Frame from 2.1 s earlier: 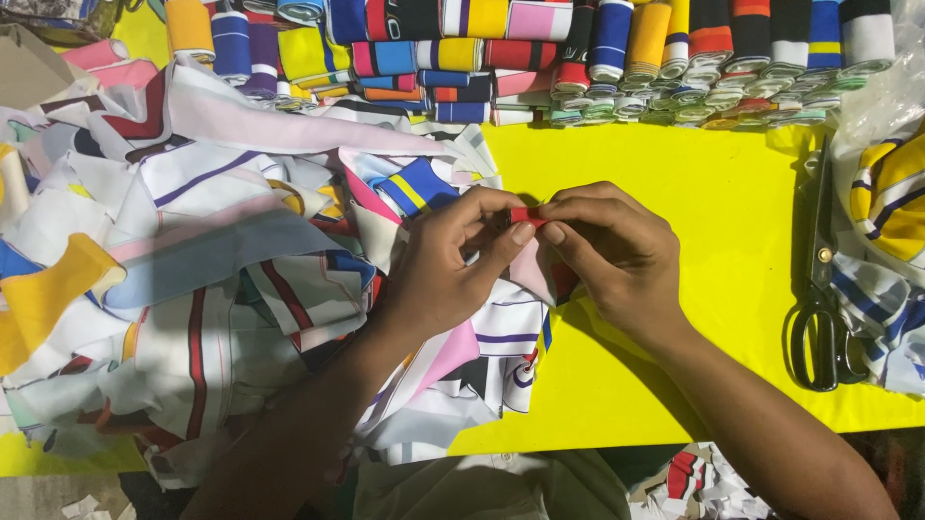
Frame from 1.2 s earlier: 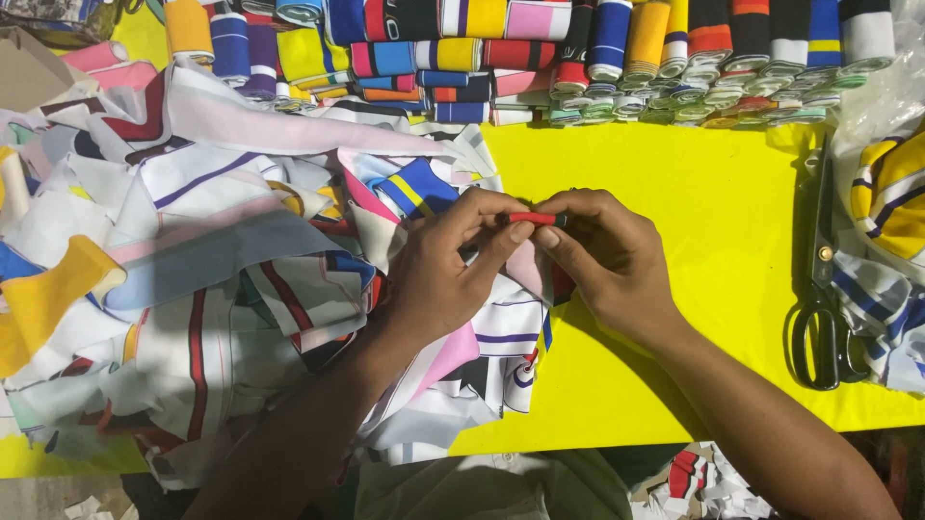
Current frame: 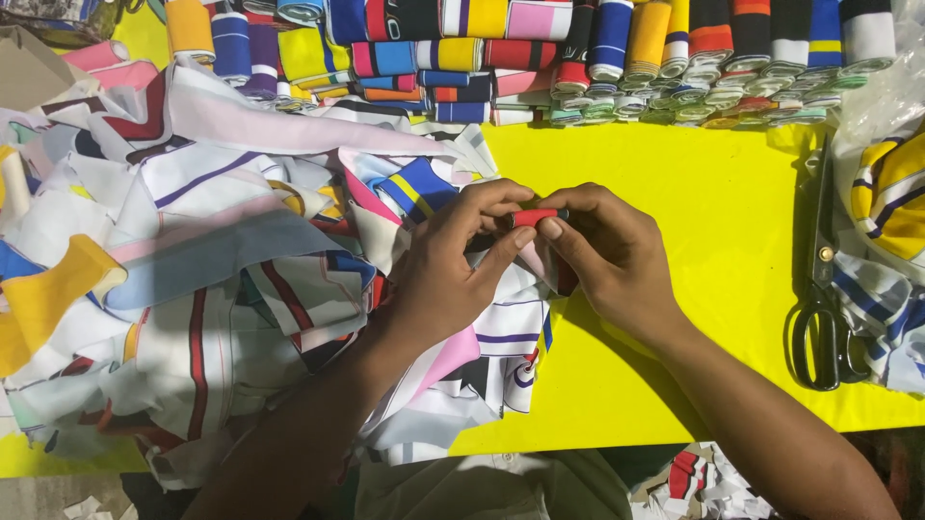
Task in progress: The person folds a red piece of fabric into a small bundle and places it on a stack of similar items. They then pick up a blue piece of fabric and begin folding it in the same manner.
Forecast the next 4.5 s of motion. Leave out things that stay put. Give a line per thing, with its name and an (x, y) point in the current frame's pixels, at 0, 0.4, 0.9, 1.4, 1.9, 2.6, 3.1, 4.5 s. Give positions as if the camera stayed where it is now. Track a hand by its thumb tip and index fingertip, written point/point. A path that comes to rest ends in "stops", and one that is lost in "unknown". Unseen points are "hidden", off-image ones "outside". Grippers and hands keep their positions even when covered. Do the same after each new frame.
left hand: (519, 236)/(522, 200) (519, 234)/(520, 215) (521, 236)/(525, 218) (516, 238)/(526, 220) (510, 236)/(528, 218) (526, 245)/(526, 209) (522, 233)/(521, 219) (515, 231)/(529, 209)

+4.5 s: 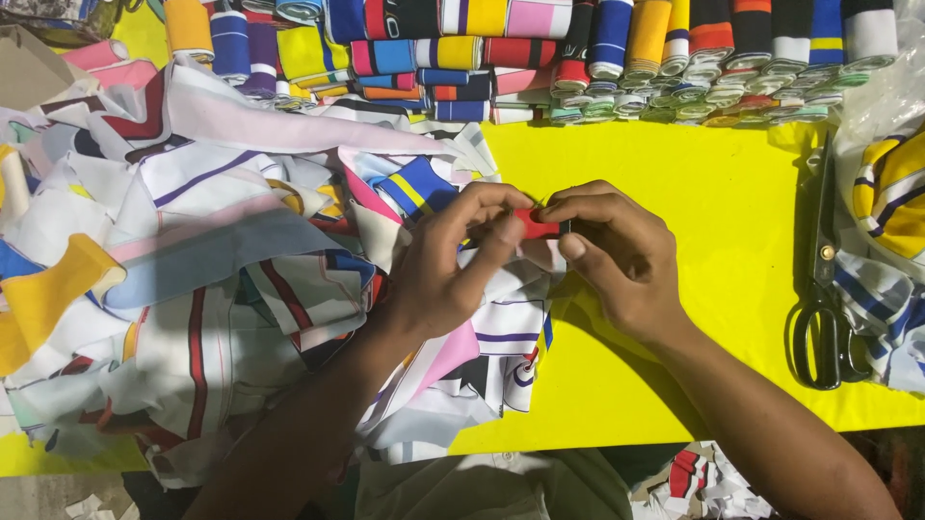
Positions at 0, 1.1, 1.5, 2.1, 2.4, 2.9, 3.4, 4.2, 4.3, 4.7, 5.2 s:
red fabric strip with dark edge: (541, 224) (539, 221) (541, 222) (538, 224) (549, 222) (550, 215) (528, 232) (526, 234) (525, 235) (525, 235) (534, 226)
left hand: (515, 230)/(530, 208) (522, 234)/(529, 218) (527, 239)/(531, 220) (522, 234)/(530, 211) (523, 248)/(537, 203) (532, 245)/(525, 221) (558, 267)/(534, 174) (547, 257)/(535, 201) (547, 257)/(536, 203) (545, 257)/(536, 205) (531, 243)/(535, 221)
right hand: (564, 236)/(546, 215) (553, 236)/(544, 212) (554, 237)/(548, 211) (550, 234)/(545, 208) (571, 234)/(561, 209) (563, 224)/(561, 174) (546, 236)/(531, 211) (546, 233)/(534, 218) (544, 234)/(533, 219) (544, 235)/(531, 218) (555, 231)/(542, 205)

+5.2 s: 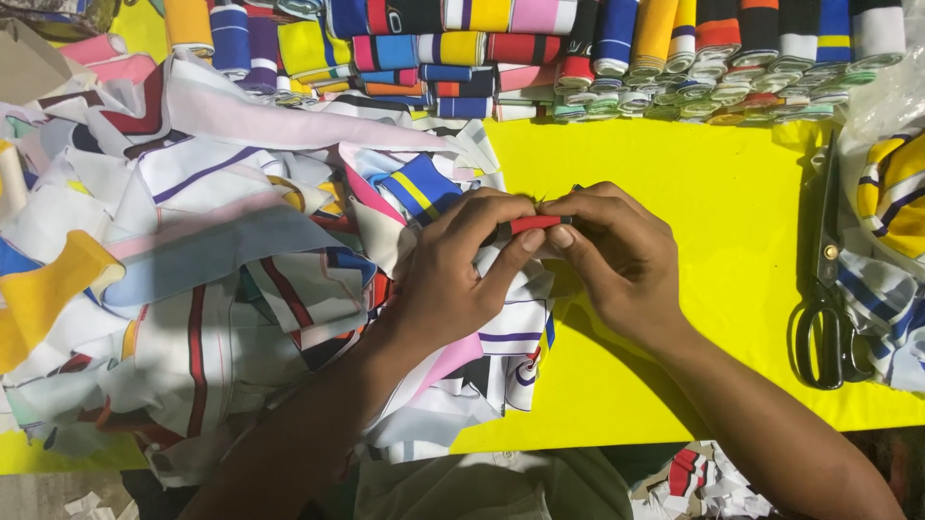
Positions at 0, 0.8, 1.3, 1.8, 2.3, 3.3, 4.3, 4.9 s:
right hand: (558, 228)/(546, 201) (565, 228)/(560, 205) (560, 236)/(558, 216) (562, 230)/(560, 208) (565, 227)/(559, 204) (559, 227)/(554, 200) (559, 228)/(558, 198) (560, 230)/(550, 197)

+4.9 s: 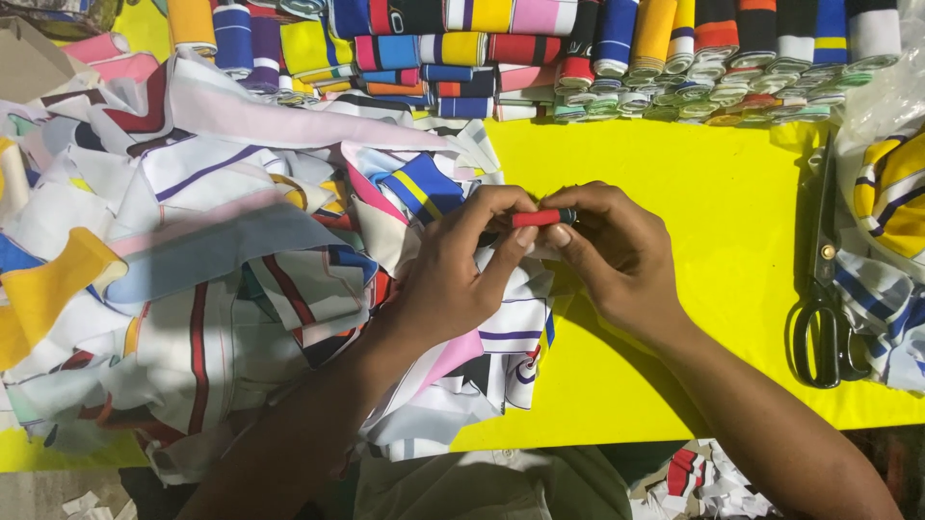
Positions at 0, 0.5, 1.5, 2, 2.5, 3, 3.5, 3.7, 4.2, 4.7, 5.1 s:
left hand: (524, 233)/(535, 211) (538, 256)/(539, 214) (524, 233)/(532, 205) (519, 234)/(532, 205) (526, 232)/(527, 210) (529, 236)/(534, 207) (526, 237)/(530, 202) (519, 230)/(527, 201) (528, 243)/(535, 213) (523, 237)/(528, 202) (517, 236)/(524, 204)
right hand: (559, 230)/(549, 197) (567, 236)/(557, 208) (558, 221)/(539, 177) (563, 229)/(546, 201) (560, 223)/(547, 179) (564, 230)/(553, 202) (561, 230)/(555, 202) (551, 245)/(546, 218) (557, 230)/(551, 201) stops

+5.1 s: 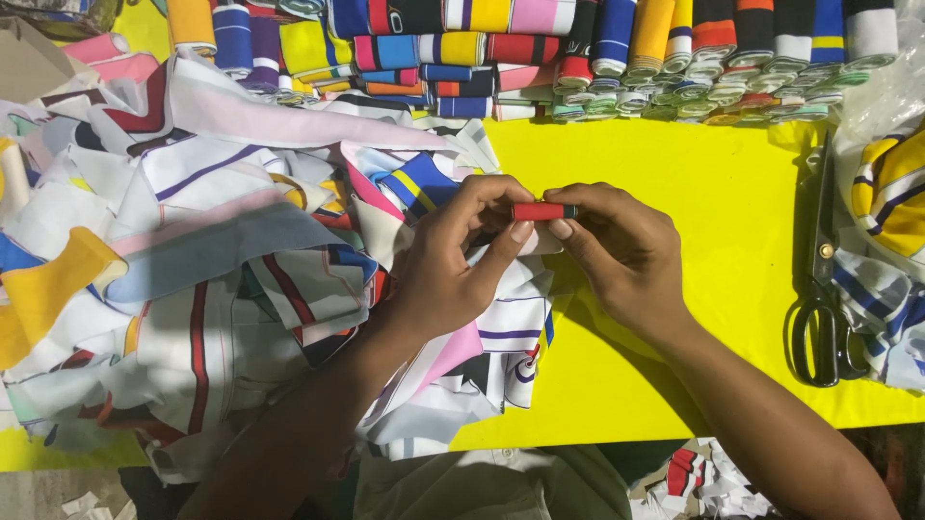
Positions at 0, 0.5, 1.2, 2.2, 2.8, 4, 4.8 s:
red fabric strip with dark edge: (542, 211) (539, 212) (540, 213) (541, 208) (539, 209) (532, 211) (471, 48)
left hand: (518, 234)/(525, 201) (528, 235)/(531, 208) (532, 237)/(529, 202) (531, 232)/(529, 199) (533, 234)/(530, 201) (531, 232)/(525, 205) (471, 226)/(459, 162)

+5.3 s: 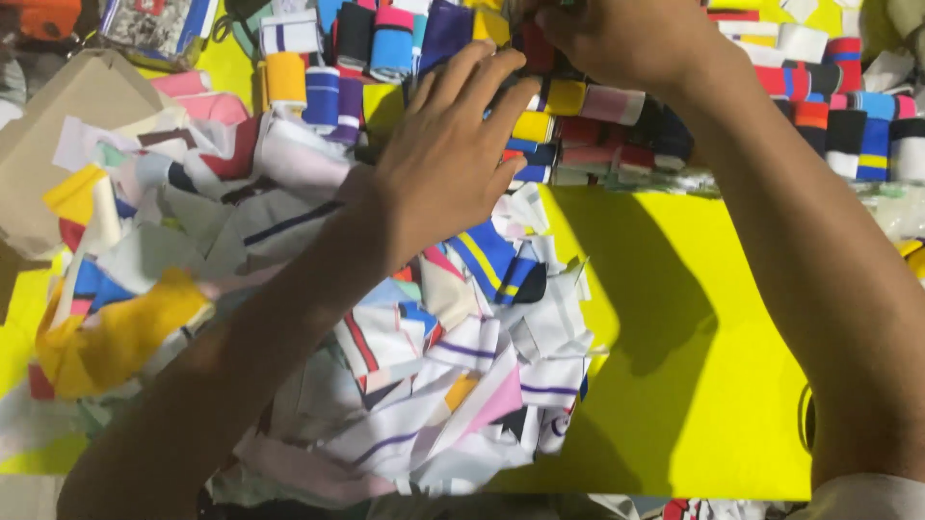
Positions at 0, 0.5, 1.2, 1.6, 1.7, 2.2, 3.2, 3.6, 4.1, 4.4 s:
blue fabric strip with yellow stripe: (490, 261) (490, 261) (490, 261) (490, 261) (490, 261) (490, 261) (490, 261) (500, 273) (581, 313) (660, 313)
left hand: (521, 159)/(533, 85) (544, 154)/(543, 73) (604, 157)/(606, 90) (574, 121)/(578, 66) (562, 110)/(564, 61) (556, 119)/(563, 79) (543, 267)/(541, 235) (498, 312)/(497, 260) (523, 319)/(525, 287) (592, 336)/(599, 306)
right hand: (553, 12)/(532, 20) (584, 89)/(593, 53) (632, 60)/(620, 65) (630, 68)/(607, 71) (630, 57)/(610, 67) (602, 58)/(598, 69) (685, 214)/(617, 197) (520, 317)/(523, 295) (628, 315)/(633, 309) (713, 306)/(717, 300)

